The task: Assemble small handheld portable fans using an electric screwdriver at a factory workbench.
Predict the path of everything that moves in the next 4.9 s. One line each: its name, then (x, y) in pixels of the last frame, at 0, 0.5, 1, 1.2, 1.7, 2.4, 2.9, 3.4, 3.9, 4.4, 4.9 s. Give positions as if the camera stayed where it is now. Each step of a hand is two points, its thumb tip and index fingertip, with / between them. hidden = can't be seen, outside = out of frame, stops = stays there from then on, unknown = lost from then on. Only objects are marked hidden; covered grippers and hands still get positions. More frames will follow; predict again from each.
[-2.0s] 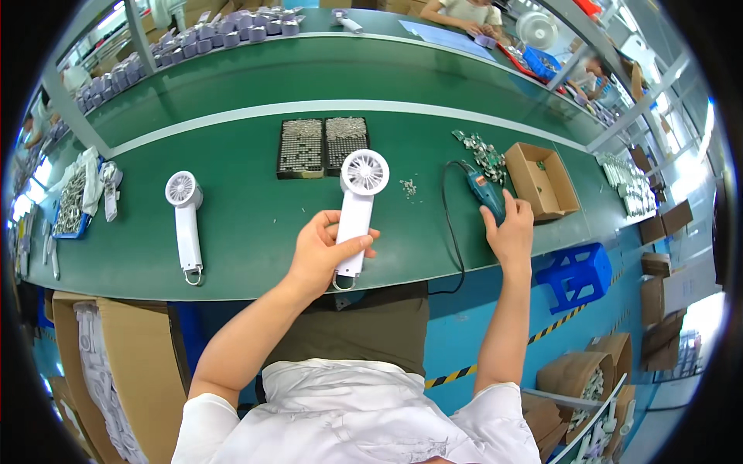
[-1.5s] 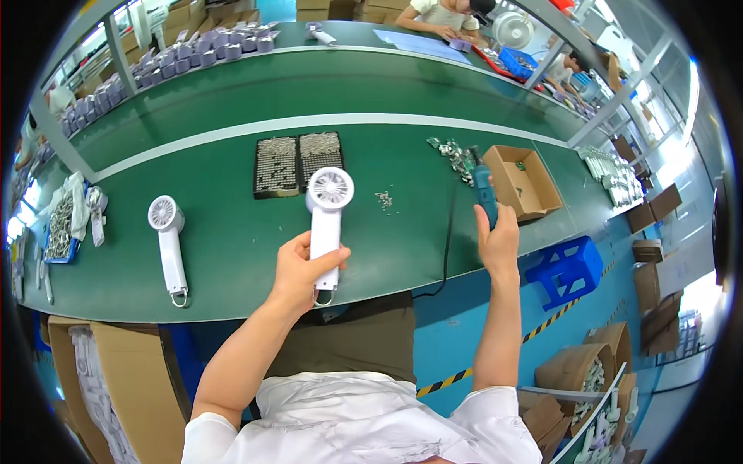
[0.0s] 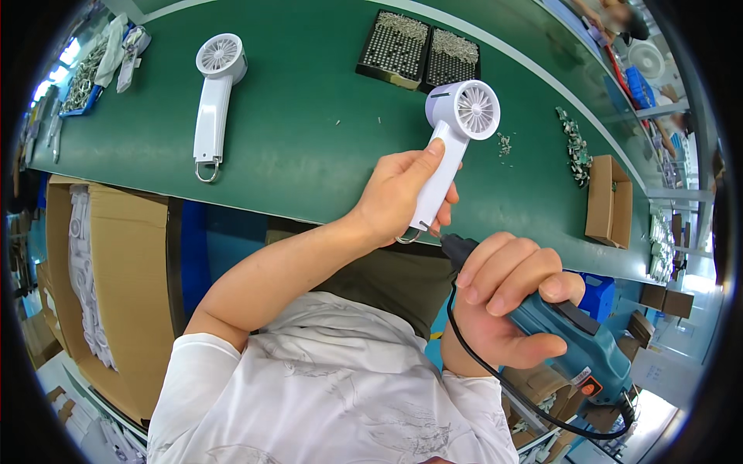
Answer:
white and lavender handheld fan: (448, 146) (451, 144) (447, 143) (447, 143) (443, 138) (443, 138) (443, 138) (444, 141) (445, 144) (391, 31) (400, 33)
teal corded electric screwdriver: (548, 321) (543, 309) (550, 309) (551, 311) (563, 310) (552, 307) (561, 315) (571, 270) (568, 252) stops
left hand: (435, 139)/(458, 169) (437, 144)/(456, 169) (436, 144)/(457, 167) (437, 142)/(453, 175) (436, 138)/(446, 181) (429, 142)/(447, 176) (435, 150)/(447, 178) (456, 200)/(455, 159) (457, 200)/(456, 162) (413, 74)/(398, 63) (412, 74)/(399, 64)
right hand: (555, 369)/(552, 285) (551, 355)/(532, 277) (572, 341)/(544, 274) (563, 353)/(543, 277) (584, 348)/(574, 282) (563, 343)/(550, 272) (584, 350)/(578, 286) (613, 290)/(607, 249) (608, 266)/(595, 234) (578, 244)/(569, 216) (569, 239)/(567, 215)

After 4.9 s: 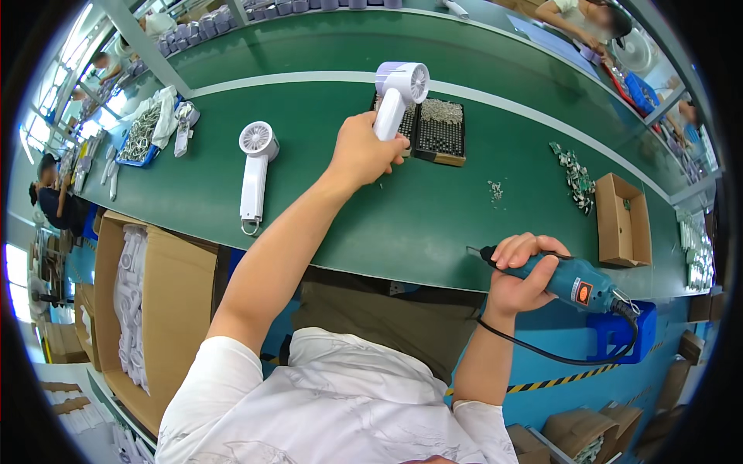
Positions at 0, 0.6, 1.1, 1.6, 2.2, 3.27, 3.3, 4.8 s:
white and lavender handheld fan: (391, 110) (431, 205) (408, 219) (425, 287) (422, 291) (431, 289) stops
teal corded electric screwdriver: (553, 275) (561, 231) (556, 230) (580, 295) (500, 285) (469, 233) (469, 233) (520, 213)
left hand: (405, 144)/(396, 136) (416, 220)/(436, 217) (427, 262)/(418, 244) (442, 317)/(434, 312) (438, 316)/(434, 314) (448, 306)/(443, 314) stops
right hand: (551, 260)/(547, 238) (603, 267)/(543, 191) (597, 258)/(545, 180) (636, 345)/(615, 225) (539, 347)/(480, 239) (502, 242)/(440, 202) (502, 243)/(440, 204) (573, 225)/(501, 162)

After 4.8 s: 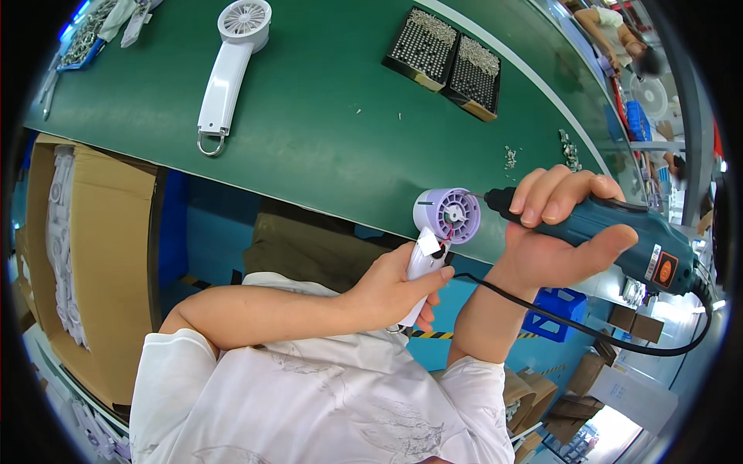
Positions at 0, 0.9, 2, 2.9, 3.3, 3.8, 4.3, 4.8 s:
teal corded electric screwdriver: (598, 231) (585, 219) (588, 206) (595, 222) (602, 276) (584, 263) (583, 254) (583, 257)
right hand: (634, 263)/(601, 175) (612, 240)/(571, 160) (610, 207)/(567, 157) (629, 244)/(589, 165) (634, 315)/(616, 234) (599, 295)/(570, 211) (602, 248)/(568, 200) (583, 218)/(571, 204)

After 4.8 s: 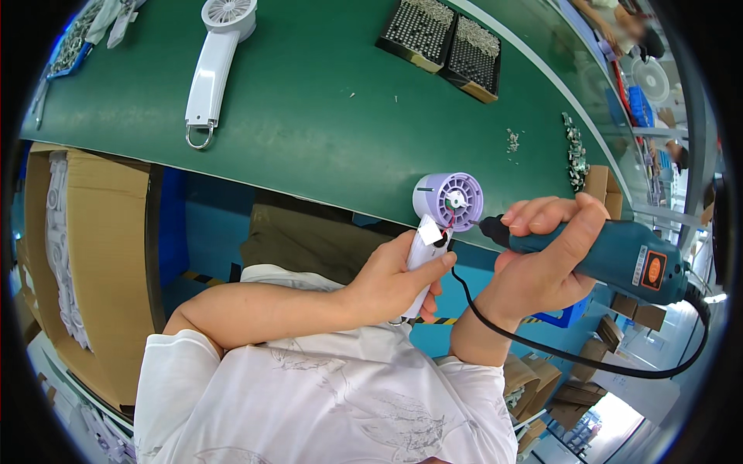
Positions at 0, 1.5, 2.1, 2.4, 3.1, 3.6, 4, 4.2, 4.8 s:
white and lavender handheld fan: (432, 235) (432, 234) (430, 231) (429, 231) (427, 168) (434, 130) (434, 110) (431, 139) (458, 158)
teal corded electric screwdriver: (592, 247) (593, 247) (594, 245) (593, 241) (616, 257) (600, 244) (590, 249) (561, 252) (531, 218)
left hand: (453, 256)/(436, 264) (453, 256)/(437, 263) (450, 254)/(439, 260) (450, 252)/(437, 259) (424, 199)/(423, 189) (402, 160)/(426, 108) (410, 147)/(429, 95) (406, 131)/(424, 161) (436, 167)/(468, 165)
right hand: (592, 206)/(579, 190) (596, 223)/(580, 201) (584, 216)/(573, 196) (588, 219)/(568, 193) (621, 236)/(619, 218) (595, 224)/(607, 212) (582, 229)/(597, 216) (556, 231)/(566, 216) (548, 218)/(539, 194)

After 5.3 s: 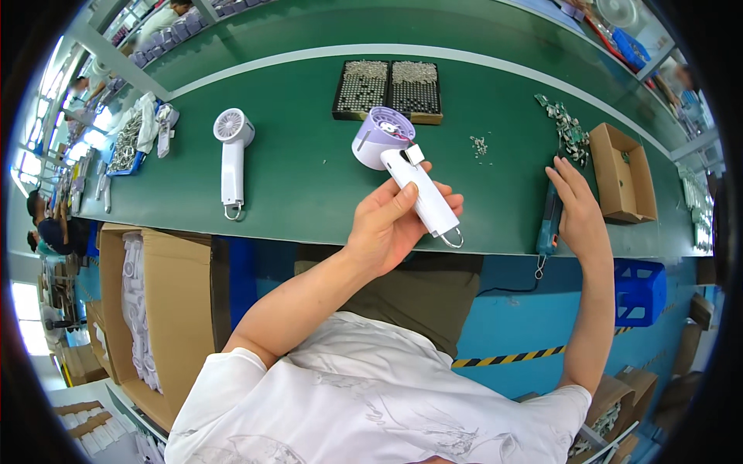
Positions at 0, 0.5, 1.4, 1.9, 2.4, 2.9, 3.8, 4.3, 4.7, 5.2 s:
white and lavender handheld fan: (405, 168) (412, 174) (415, 168) (412, 171) (412, 164) (401, 157) (378, 191) (396, 181) (399, 179) (400, 173)
left hand: (411, 182)/(431, 166) (424, 186)/(436, 173) (430, 185)/(442, 175) (433, 188)/(440, 178) (439, 185)/(438, 178) (393, 179)/(420, 166) (378, 234)/(414, 198) (408, 209)/(424, 190) (415, 207)/(427, 195) (413, 194)/(425, 193)
right hand: (569, 197)/(551, 169) (481, 242)/(483, 226) (459, 240)/(454, 232) (459, 239)/(461, 220) (460, 237)/(455, 229) (450, 232)/(420, 245) (407, 288)/(403, 288) (423, 255)/(419, 265) (427, 252)/(425, 261) (430, 246)/(426, 260)

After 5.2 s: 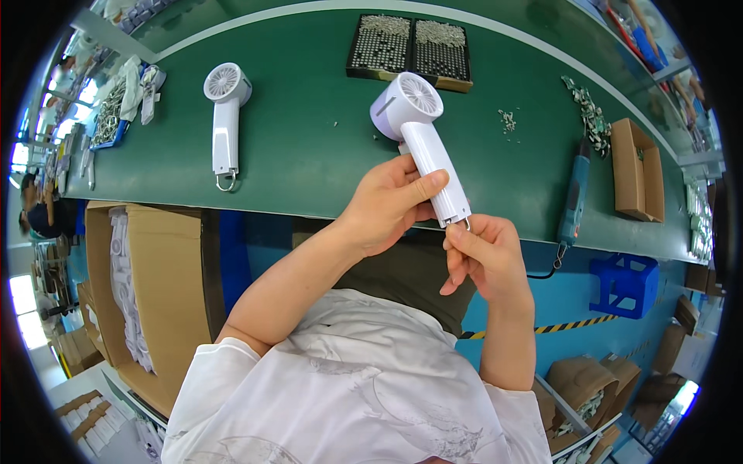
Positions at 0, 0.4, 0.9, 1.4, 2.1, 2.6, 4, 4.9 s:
white and lavender handheld fan: (423, 142) (429, 138) (444, 137) (440, 139) (439, 140) (441, 140) (446, 141) (453, 137)
left hand: (438, 168)/(448, 166) (453, 169)/(456, 158) (468, 173)/(467, 165) (463, 170)/(463, 170) (462, 169)/(460, 167) (464, 176)/(464, 170) (470, 179)/(467, 172) (481, 197)/(466, 161)
right hand: (454, 227)/(447, 241) (453, 223)/(482, 193) (467, 216)/(481, 182) (467, 215)/(482, 187) (472, 212)/(481, 185) (468, 213)/(479, 185) (488, 215)/(480, 183) (489, 210)/(482, 178)

